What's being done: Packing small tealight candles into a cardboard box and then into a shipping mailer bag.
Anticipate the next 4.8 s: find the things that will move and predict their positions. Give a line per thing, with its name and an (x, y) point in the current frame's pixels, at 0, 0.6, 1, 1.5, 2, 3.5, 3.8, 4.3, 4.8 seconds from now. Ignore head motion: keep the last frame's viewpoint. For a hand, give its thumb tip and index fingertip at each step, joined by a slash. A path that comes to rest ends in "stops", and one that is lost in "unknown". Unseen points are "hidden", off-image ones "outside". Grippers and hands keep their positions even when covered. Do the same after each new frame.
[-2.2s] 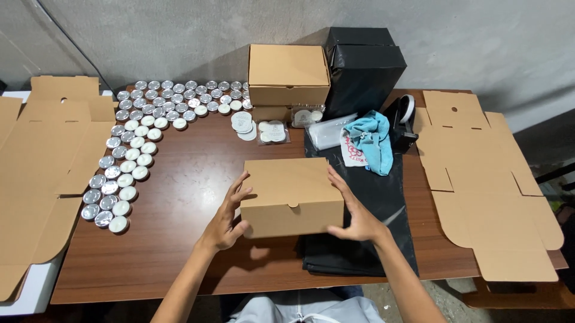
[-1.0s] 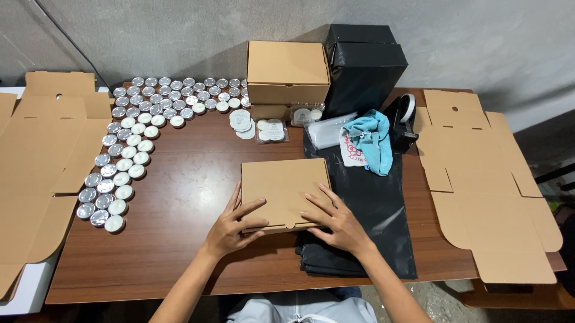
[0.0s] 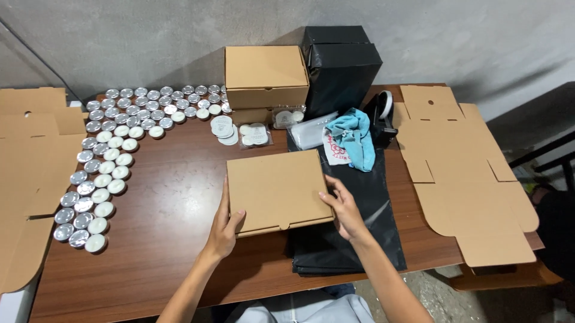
brown cardboard box: (279, 192) (378, 188) (388, 183) (372, 176) (375, 177) (386, 168) (384, 168) (376, 172) (365, 177)
black plastic mailer bag: (361, 202) (361, 202) (365, 212) (368, 210) (369, 208) (362, 212) (355, 222) (261, 231) (243, 226)
left hand: (243, 210)/(227, 176) (317, 179)/(288, 173) (297, 184)/(284, 183) (292, 180)/(285, 187) (302, 165)/(293, 168) (301, 176)/(296, 178) (283, 187)/(279, 189) (209, 200)/(199, 200) (209, 153)/(194, 163)
right hand: (321, 193)/(324, 175) (424, 203)/(429, 188) (438, 200)/(437, 191) (413, 187)/(413, 178) (416, 188)/(416, 180) (423, 181)/(422, 180) (422, 180)/(422, 180) (416, 184)/(419, 177) (403, 181)/(404, 170)

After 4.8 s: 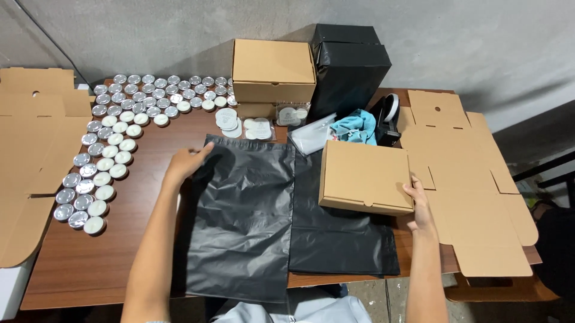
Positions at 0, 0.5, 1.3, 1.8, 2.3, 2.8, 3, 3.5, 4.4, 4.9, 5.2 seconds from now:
brown cardboard box: (367, 178) (365, 178) (368, 181) (368, 181) (368, 181) (368, 181) (368, 181) (368, 181) (366, 179) (367, 182) (361, 188)
black plastic mailer bag: (243, 214) (239, 198) (247, 201) (248, 212) (253, 208) (243, 165) (235, 181) (221, 188) (224, 194) stops
left hand: (212, 144)/(197, 152) (208, 126)/(206, 121) (252, 131)/(247, 139) (252, 148)/(244, 151) (249, 178)/(245, 150) (206, 178)/(224, 187) (212, 228)/(224, 223) (211, 231)/(201, 201) (282, 190)/(286, 168) (320, 217)/(325, 183) (307, 209)/(317, 188)
right hand: (404, 184)/(406, 173) (398, 185)/(413, 174) (303, 165)/(302, 163) (304, 174)/(304, 168) (313, 162)/(313, 153) (313, 166)/(300, 165) (306, 176)/(297, 179) (298, 200)/(289, 194) (375, 184)/(390, 185) (396, 180)/(404, 174) (395, 188)/(402, 168)

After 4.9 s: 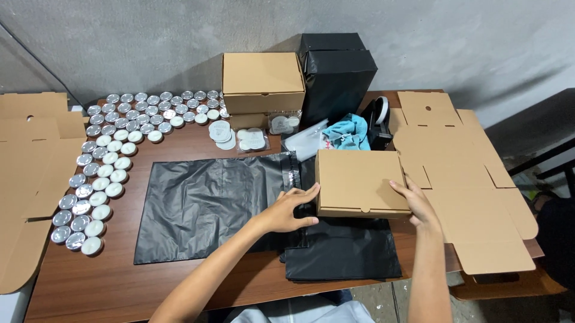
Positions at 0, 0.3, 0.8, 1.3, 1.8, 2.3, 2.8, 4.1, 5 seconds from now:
brown cardboard box: (362, 183) (356, 189) (331, 187) (332, 189) (335, 189) (335, 190) (336, 193) (321, 185) (314, 185)
black plastic mailer bag: (220, 206) (219, 206) (217, 206) (217, 207) (217, 206) (218, 206) (218, 210) (219, 190) (218, 178)
left hand: (316, 221)/(319, 187) (303, 214)/(312, 193) (279, 194)/(268, 197) (280, 193)/(269, 193) (277, 190)/(269, 191) (275, 185)/(276, 179) (279, 198)/(278, 193) (296, 219)/(287, 179) (267, 215)/(268, 181)
right hand: (390, 180)/(398, 173) (390, 188)/(396, 167) (367, 184)/(370, 162) (364, 186)/(366, 165) (367, 187)/(368, 166) (367, 187)/(368, 167) (368, 186)/(367, 166) (353, 182)/(357, 161) (350, 186)/(359, 165)

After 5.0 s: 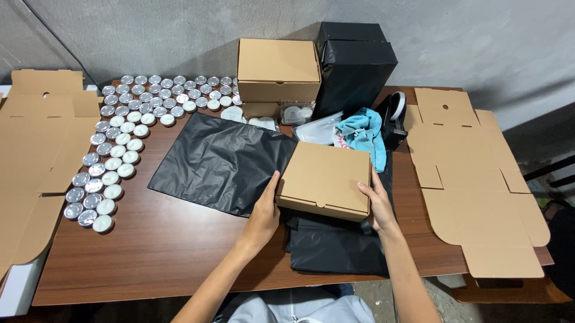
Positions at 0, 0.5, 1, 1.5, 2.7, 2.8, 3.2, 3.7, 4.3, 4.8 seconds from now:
brown cardboard box: (324, 179) (324, 182) (327, 182) (325, 183) (317, 181) (316, 181) (315, 182) (310, 180) (314, 180) (309, 179)
black plastic mailer bag: (228, 166) (228, 168) (227, 169) (230, 172) (226, 184) (226, 186) (222, 188) (214, 204) (220, 198) (217, 193)
left hand: (274, 206)/(277, 172) (272, 204)/(281, 176) (297, 225)/(305, 190) (285, 230)/(301, 183) (292, 205)/(302, 190) (291, 206)/(305, 192) (291, 204)/(301, 189) (296, 215)/(282, 167) (298, 213)/(296, 165) (299, 242)/(296, 174)
right hand: (360, 182)/(370, 162) (358, 187)/(371, 166) (358, 188)/(370, 168) (356, 186)/(366, 165) (344, 183)/(353, 164) (344, 183)/(352, 164) (343, 181)/(351, 164) (340, 178)/(344, 158) (339, 178)/(343, 157) (333, 180)/(338, 160)

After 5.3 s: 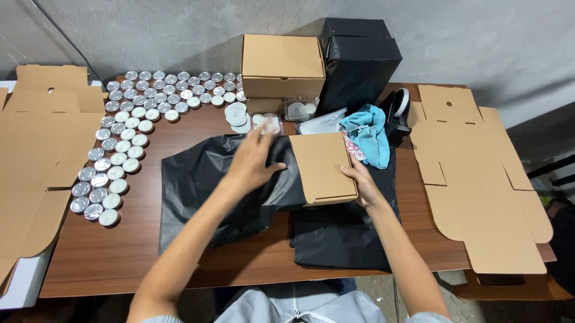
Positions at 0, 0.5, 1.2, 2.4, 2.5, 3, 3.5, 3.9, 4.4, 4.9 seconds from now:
brown cardboard box: (314, 170) (310, 151) (281, 100) (264, 107) (264, 107) (264, 110) (272, 108) (271, 113) (271, 126) (276, 138)
black plastic mailer bag: (226, 192) (237, 203) (258, 195) (257, 194) (257, 194) (260, 185) (264, 182) (268, 173) (269, 172) (274, 174)
left hand: (285, 168)/(277, 128) (279, 158)/(269, 132) (259, 143)/(245, 114) (251, 132)/(234, 106) (251, 132)/(234, 107) (250, 134)/(232, 101) (256, 129)/(236, 95) (255, 132)/(233, 96) (251, 140)/(227, 103) (258, 162)/(242, 128)
right hand: (342, 168)/(344, 148) (331, 145)/(332, 108) (292, 150)/(317, 105) (285, 134)/(308, 98) (284, 134)/(307, 97) (285, 132)/(309, 87) (294, 130)/(312, 86) (289, 128)/(315, 75) (286, 137)/(314, 81) (297, 159)/(316, 113)

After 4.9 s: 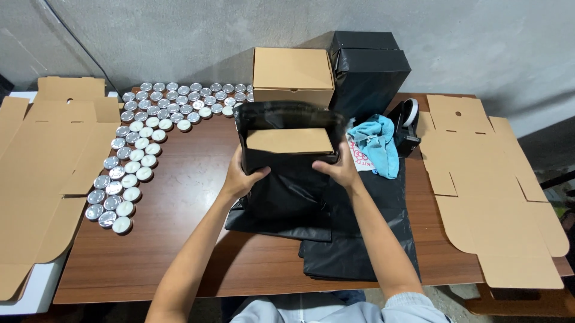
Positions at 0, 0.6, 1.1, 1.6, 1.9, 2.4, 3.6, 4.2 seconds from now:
brown cardboard box: (288, 146) (288, 168) (291, 168) (291, 169) (290, 169) (293, 173) (292, 174) (291, 168)
black plastic mailer bag: (286, 181) (286, 168) (291, 160) (293, 148) (294, 148) (295, 153) stops
left hand: (270, 170)/(255, 136) (266, 151)/(254, 129) (275, 188)/(253, 143) (285, 168)/(263, 128) (275, 163)/(254, 127) (276, 189)/(260, 156) (268, 217)/(255, 169) (250, 204)/(249, 191)
right hand: (309, 167)/(328, 122) (310, 160)/(329, 121) (313, 187)/(325, 148) (315, 171)/(331, 135) (315, 169)/(331, 134) (309, 191)/(324, 155) (324, 216)/(323, 173) (325, 198)/(323, 181)

